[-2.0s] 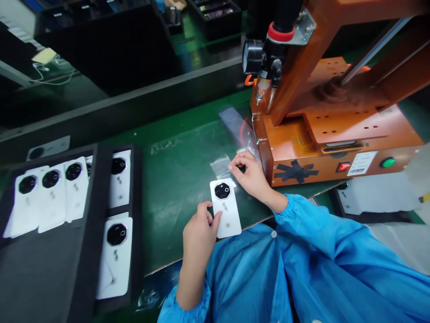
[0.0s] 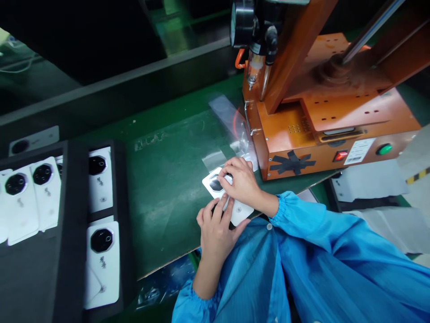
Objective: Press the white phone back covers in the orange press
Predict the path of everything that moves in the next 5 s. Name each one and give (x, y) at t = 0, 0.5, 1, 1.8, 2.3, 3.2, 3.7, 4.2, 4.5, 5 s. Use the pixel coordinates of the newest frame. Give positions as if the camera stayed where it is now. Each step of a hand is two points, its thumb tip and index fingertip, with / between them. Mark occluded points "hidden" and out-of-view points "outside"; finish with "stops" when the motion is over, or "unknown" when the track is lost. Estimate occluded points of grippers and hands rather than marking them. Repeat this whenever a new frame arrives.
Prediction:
white phone back cover: (227, 195) (226, 197) (264, 210) (395, 195) (397, 185) (320, 119) (326, 122) (323, 126) (323, 126) hidden
white phone back cover: hidden hidden hidden hidden hidden outside (421, 216) (425, 209) outside (375, 239)
left hand: (246, 219)/(233, 199) (245, 219)/(234, 201) (242, 201)/(246, 187) (323, 154)/(310, 154) (370, 144)/(330, 142) (292, 218)/(286, 233) (290, 205)/(290, 211) (285, 200)/(284, 205) (303, 220)/(305, 219) (298, 241)/(301, 231)
right hand: (220, 178)/(222, 178) (247, 206)/(228, 195) (317, 233)/(294, 217) outside outside (351, 124)/(330, 121) (371, 138)/(362, 119) (383, 176)/(381, 159) (336, 242)/(315, 217) (371, 242)/(368, 240)

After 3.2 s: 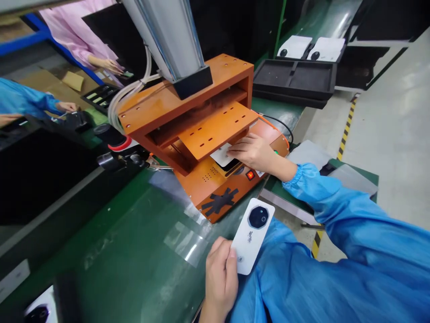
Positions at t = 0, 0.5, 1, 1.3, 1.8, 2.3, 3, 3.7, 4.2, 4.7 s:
white phone back cover: (252, 236) (256, 219) (255, 214) (282, 225) (330, 206) (321, 202) (302, 214) (302, 214) hidden hidden
white phone back cover: (13, 280) (13, 280) (13, 280) (13, 280) (13, 280) (13, 280) (13, 280) (13, 280) (13, 280) outside
left hand: (232, 249)/(236, 265) (231, 235)/(235, 239) (227, 233)/(229, 237) (248, 240)/(255, 236) (268, 256)/(270, 242) (264, 267)/(265, 250) (169, 242)/(165, 233) (179, 244)/(166, 229) (115, 217)/(113, 215) (87, 211)/(74, 212)
right hand: (233, 156)/(225, 156) (248, 158)/(236, 150) (286, 167)/(276, 158) (279, 244)/(265, 227) (333, 209)/(331, 208) (323, 204)/(321, 197) (170, 247)/(168, 246) (173, 247)/(175, 245) (214, 250)/(205, 258) unknown

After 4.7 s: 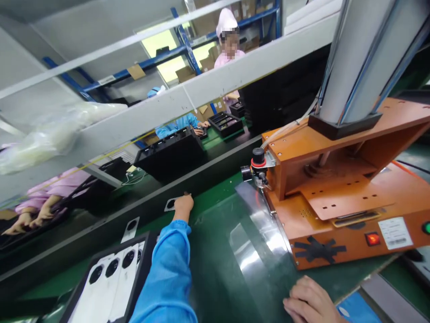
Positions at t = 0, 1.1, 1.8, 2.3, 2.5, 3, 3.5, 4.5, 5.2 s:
white phone back cover: (175, 204) (251, 279) (247, 280) (248, 280) (249, 280) (249, 280) (245, 277) outside outside
left hand: (195, 196)/(189, 194) (278, 313)/(269, 293) (277, 312)/(269, 294) (278, 312)/(269, 294) (278, 313)/(270, 296) (277, 313)/(270, 298) (263, 307)/(260, 291) (321, 247)/(311, 237) (338, 238)/(320, 230)

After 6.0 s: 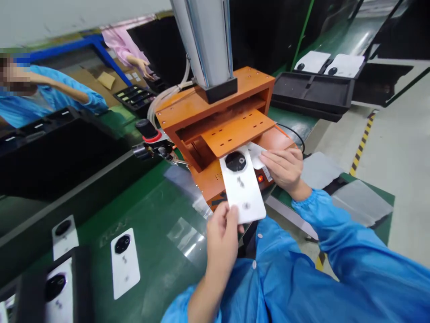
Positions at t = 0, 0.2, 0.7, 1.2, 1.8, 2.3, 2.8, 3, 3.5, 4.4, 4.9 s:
white phone back cover: (242, 185) (250, 235) (258, 238) (251, 216) (266, 228) (336, 220) (325, 216) stops
white phone back cover: (259, 156) (239, 155) (236, 157) (238, 161) (238, 161) hidden hidden hidden hidden hidden hidden
white phone back cover: (65, 237) (65, 237) (65, 237) (65, 237) (65, 237) (65, 237) (65, 237) (65, 237) (65, 237) (65, 237) (105, 250)
left hand: (237, 205)/(241, 213) (231, 249)/(236, 265) (237, 252)/(246, 254) (237, 231)/(239, 234) (245, 246)/(253, 241) (266, 262)/(272, 253) (221, 264)/(228, 260) (167, 231)/(170, 224) (163, 225)/(161, 220) (138, 209)/(136, 207) unknown
right hand: (267, 162)/(257, 158) (249, 159)/(240, 157) (245, 161)/(239, 162) (293, 171)/(287, 160) (297, 228)/(281, 216) (342, 217)/(345, 221) (314, 219)/(312, 211) (261, 241)/(254, 244) (159, 220)/(157, 221) (206, 248)/(201, 252) (207, 255)/(201, 259)

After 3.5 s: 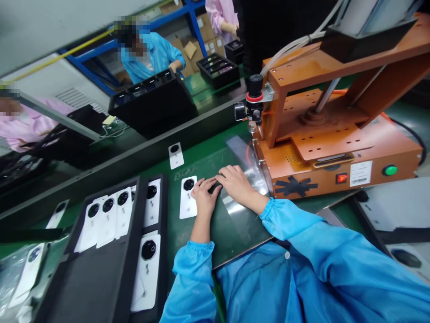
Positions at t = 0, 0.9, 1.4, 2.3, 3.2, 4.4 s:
white phone back cover: (176, 155) (176, 155) (195, 176) (235, 220) (232, 214) (235, 212)
left hand: (218, 186)/(217, 181) (206, 165)/(203, 163) unknown
right hand: (221, 180)/(217, 180) (257, 221)/(254, 221) (257, 226)/(251, 228) (239, 194)/(240, 197) (234, 202)/(234, 205) (236, 201)/(236, 200)

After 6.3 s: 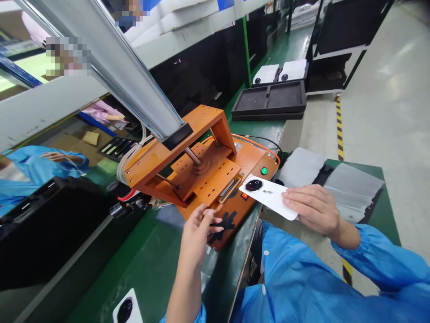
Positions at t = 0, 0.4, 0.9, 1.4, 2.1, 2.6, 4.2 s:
white phone back cover: hidden hidden hidden (228, 203) (260, 254) (249, 237) (318, 207)
white phone back cover: (269, 195) (269, 194) (269, 191) (244, 175) (218, 181) (219, 182) hidden
left hand: (214, 210)/(208, 205) (214, 210)/(208, 207) (222, 199)/(218, 196) (226, 218)/(232, 222) (242, 277)/(249, 282) (234, 256)/(236, 261) (207, 290)/(215, 281)
right hand: (296, 208)/(282, 206) (295, 207)/(282, 202) (295, 202)/(283, 199) (256, 180)/(244, 179) (222, 188)/(217, 186) (275, 180)/(266, 172) (309, 209)/(311, 204)

